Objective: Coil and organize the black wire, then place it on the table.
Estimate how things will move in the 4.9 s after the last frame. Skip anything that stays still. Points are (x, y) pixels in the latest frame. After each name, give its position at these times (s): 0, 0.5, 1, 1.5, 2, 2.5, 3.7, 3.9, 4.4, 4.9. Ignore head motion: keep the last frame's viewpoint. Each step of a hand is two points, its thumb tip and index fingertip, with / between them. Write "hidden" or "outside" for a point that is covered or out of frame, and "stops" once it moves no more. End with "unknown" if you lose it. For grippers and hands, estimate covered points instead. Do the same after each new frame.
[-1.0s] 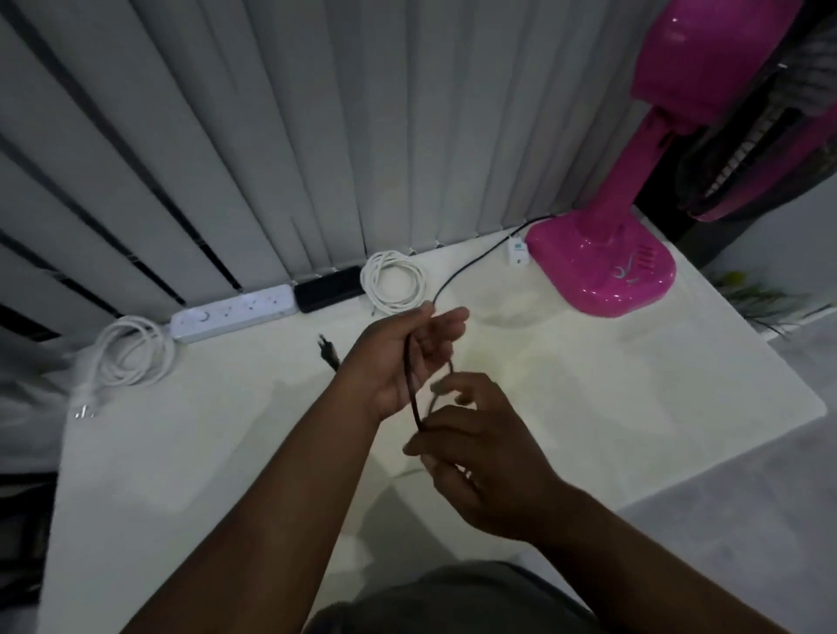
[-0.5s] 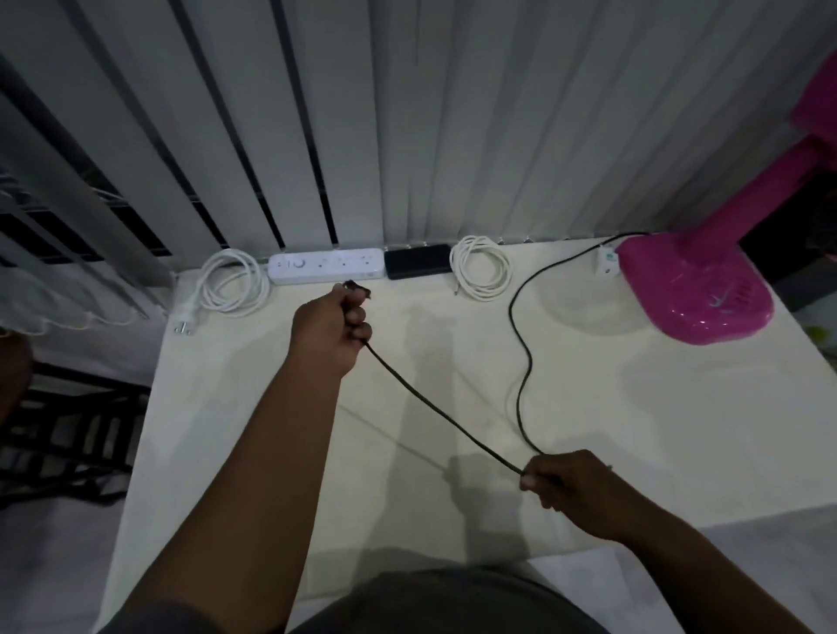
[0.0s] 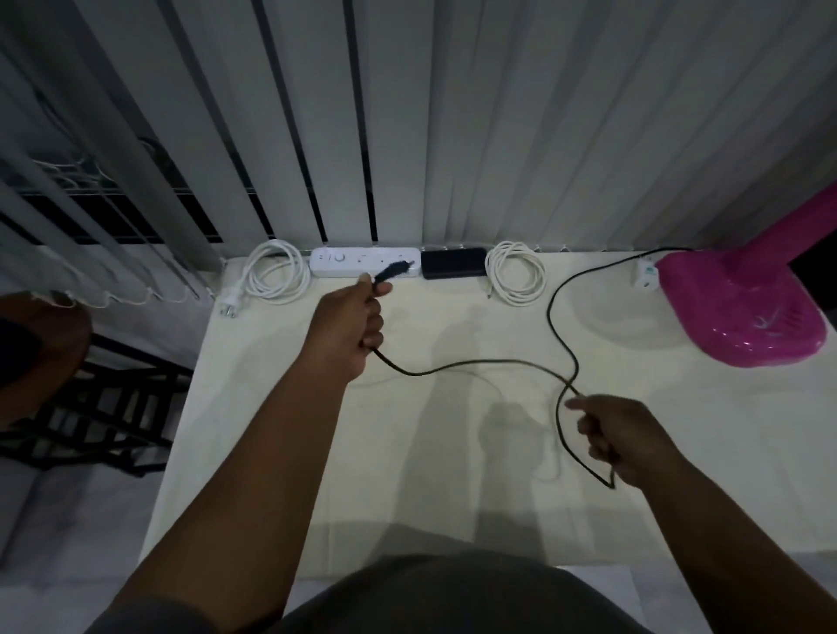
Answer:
black power cord: (536, 370) (498, 388) (513, 384) (546, 331) (561, 314) (559, 287) (602, 245) (602, 247) (584, 253) (576, 265)
left hand: (366, 277)/(390, 291) (457, 306)/(472, 314) (465, 275)/(479, 305) (521, 298)/(545, 313) (543, 267)/(564, 288) (544, 230)/(565, 246) (584, 231)/(600, 225) (582, 225)/(595, 247) (561, 248)/(569, 252) (564, 261)/(549, 261)
right hand: (578, 405)/(567, 411) (506, 404)/(502, 415) (600, 398)/(602, 405) (566, 329)/(548, 311) (581, 347)/(570, 356) (609, 311)/(634, 317) (611, 252)/(605, 246) (614, 245)/(612, 250) (601, 242)/(596, 228) (591, 287)/(595, 271)

